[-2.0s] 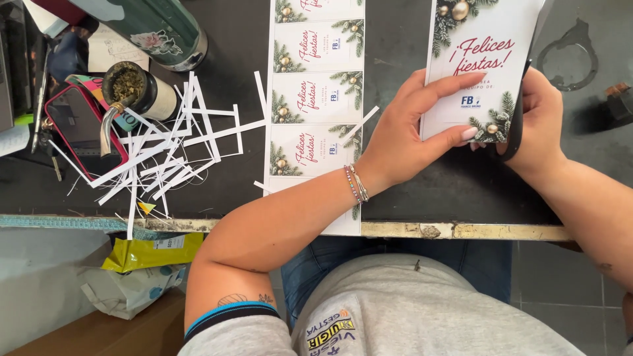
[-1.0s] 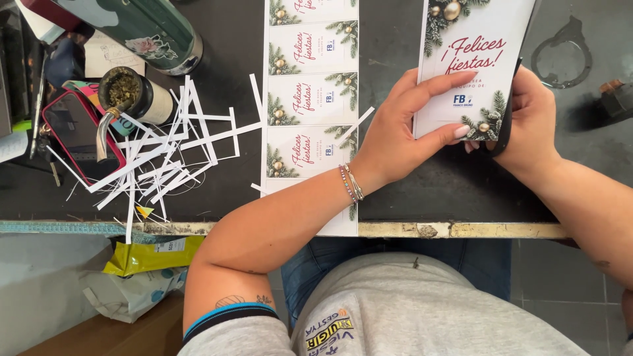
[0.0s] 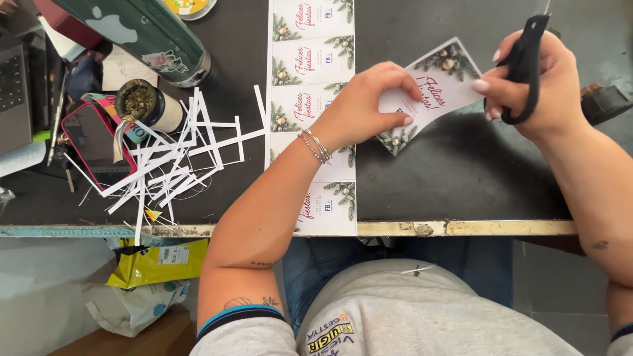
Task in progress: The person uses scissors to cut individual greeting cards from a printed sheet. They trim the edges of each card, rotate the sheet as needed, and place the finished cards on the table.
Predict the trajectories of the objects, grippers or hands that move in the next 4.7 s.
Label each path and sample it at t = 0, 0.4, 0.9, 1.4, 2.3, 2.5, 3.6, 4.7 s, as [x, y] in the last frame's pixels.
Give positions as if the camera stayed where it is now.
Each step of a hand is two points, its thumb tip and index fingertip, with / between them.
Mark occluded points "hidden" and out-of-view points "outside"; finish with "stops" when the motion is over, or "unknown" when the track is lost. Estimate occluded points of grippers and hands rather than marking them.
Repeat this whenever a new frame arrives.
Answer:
Felices fiestas greeting card: [430, 94] [469, 27] [410, 84] [369, 64] [373, 76] [373, 76] [374, 81] [375, 81]
black-handled scissors: [532, 40] [593, 22] [526, 65] [455, 99] [446, 110] stops
left hand: [408, 118]/[415, 101] [408, 76]/[408, 74] [445, 115]/[437, 140] [405, 71]/[431, 92] [413, 85]/[438, 94] stops
right hand: [478, 83]/[503, 61] [523, 38]/[558, 34] [463, 99]/[490, 83] [435, 134]/[439, 121] [426, 146]/[431, 134] [425, 148]/[426, 131] [425, 140]/[422, 125] [425, 137]/[419, 118]

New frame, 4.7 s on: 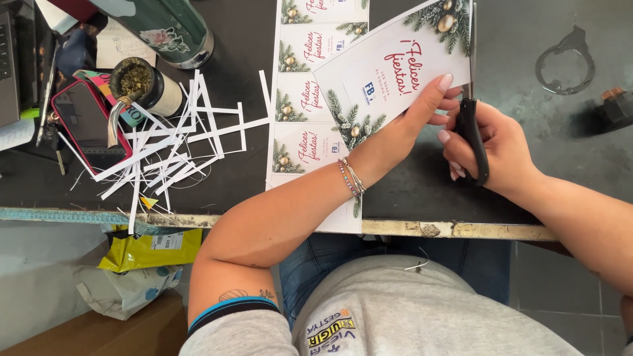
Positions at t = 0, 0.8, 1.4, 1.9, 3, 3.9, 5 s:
Felices fiestas greeting card: [396, 71] [393, 69] [417, 81] [417, 82] [431, 76] [398, 25] [390, 2]
black-handled scissors: [468, 108] [468, 104] [485, 106] [484, 107] [569, 48] [480, 91] [465, 103]
left hand: [444, 81]/[464, 91] [442, 78]/[463, 97] [465, 102]/[463, 130] [464, 102]/[464, 129] [447, 127]/[424, 136] [422, 55]/[418, 10] [422, 48]/[414, 1]
right hand: [443, 135]/[436, 113] [441, 132]/[436, 108] [451, 127]/[468, 133] [450, 126]/[469, 134] [496, 87]/[531, 71] [455, 129]/[459, 110] [450, 143]/[450, 127]

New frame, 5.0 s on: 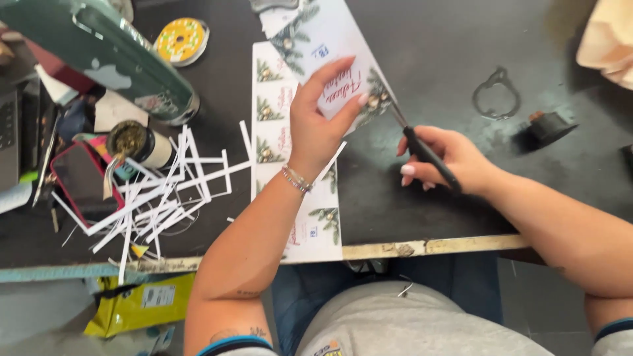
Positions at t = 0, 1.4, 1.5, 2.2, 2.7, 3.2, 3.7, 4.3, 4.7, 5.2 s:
Felices fiestas greeting card: [331, 64] [350, 77] [350, 77] [350, 80] stops
left hand: [362, 96]/[350, 62] [377, 108]/[366, 69] stops

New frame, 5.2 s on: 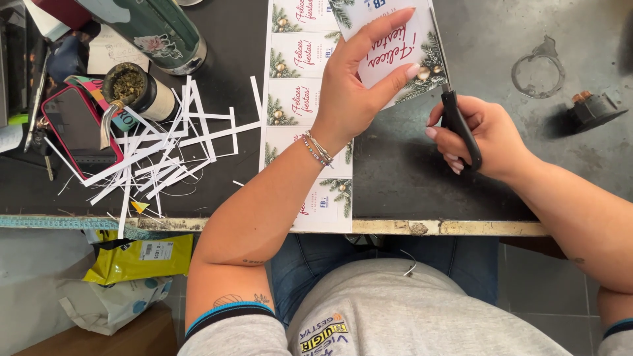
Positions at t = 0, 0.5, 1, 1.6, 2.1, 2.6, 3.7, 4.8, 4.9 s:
Felices fiestas greeting card: [388, 33] [397, 41] [404, 47] [403, 46] [425, 65] [424, 65] [434, 75] stops
black-handled scissors: [449, 99] [454, 100] [457, 102] [457, 101] [474, 97] [472, 97] [480, 97] [479, 107] [482, 87]
left hand: [416, 69]/[407, 18] [424, 79]/[420, 29] [429, 88]/[428, 38] [428, 87]/[428, 36] [442, 108]/[447, 61] [441, 107]/[445, 61] [446, 120]/[455, 73] [450, 124]/[458, 76] [449, 120]/[455, 72]
right hand: [428, 130]/[434, 130] [434, 129]/[437, 126] [435, 128]/[438, 125] [434, 127]/[438, 125] [444, 126]/[453, 120] [445, 126]/[455, 122] [436, 120]/[451, 115] [434, 118]/[451, 115] [441, 111]/[455, 106]

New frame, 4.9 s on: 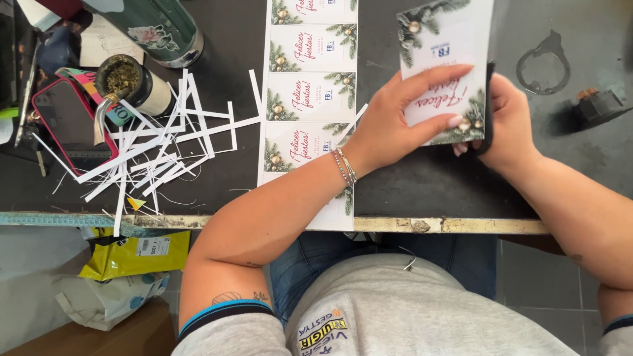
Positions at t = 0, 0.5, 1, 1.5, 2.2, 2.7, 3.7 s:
Felices fiestas greeting card: [444, 72] [422, 52] [430, 40] [416, 63] outside outside outside
black-handled scissors: [490, 84] [510, 55] [530, 34] [503, 44] outside outside outside
left hand: [456, 119]/[463, 69] [434, 82]/[442, 41] [392, 47]/[380, 0] [387, 43]/[382, 30] [251, 3]/outside outside outside
right hand: [446, 109]/[461, 103] [455, 99]/[478, 82] [470, 75]/[498, 61] [457, 92]/[478, 72] outside outside outside

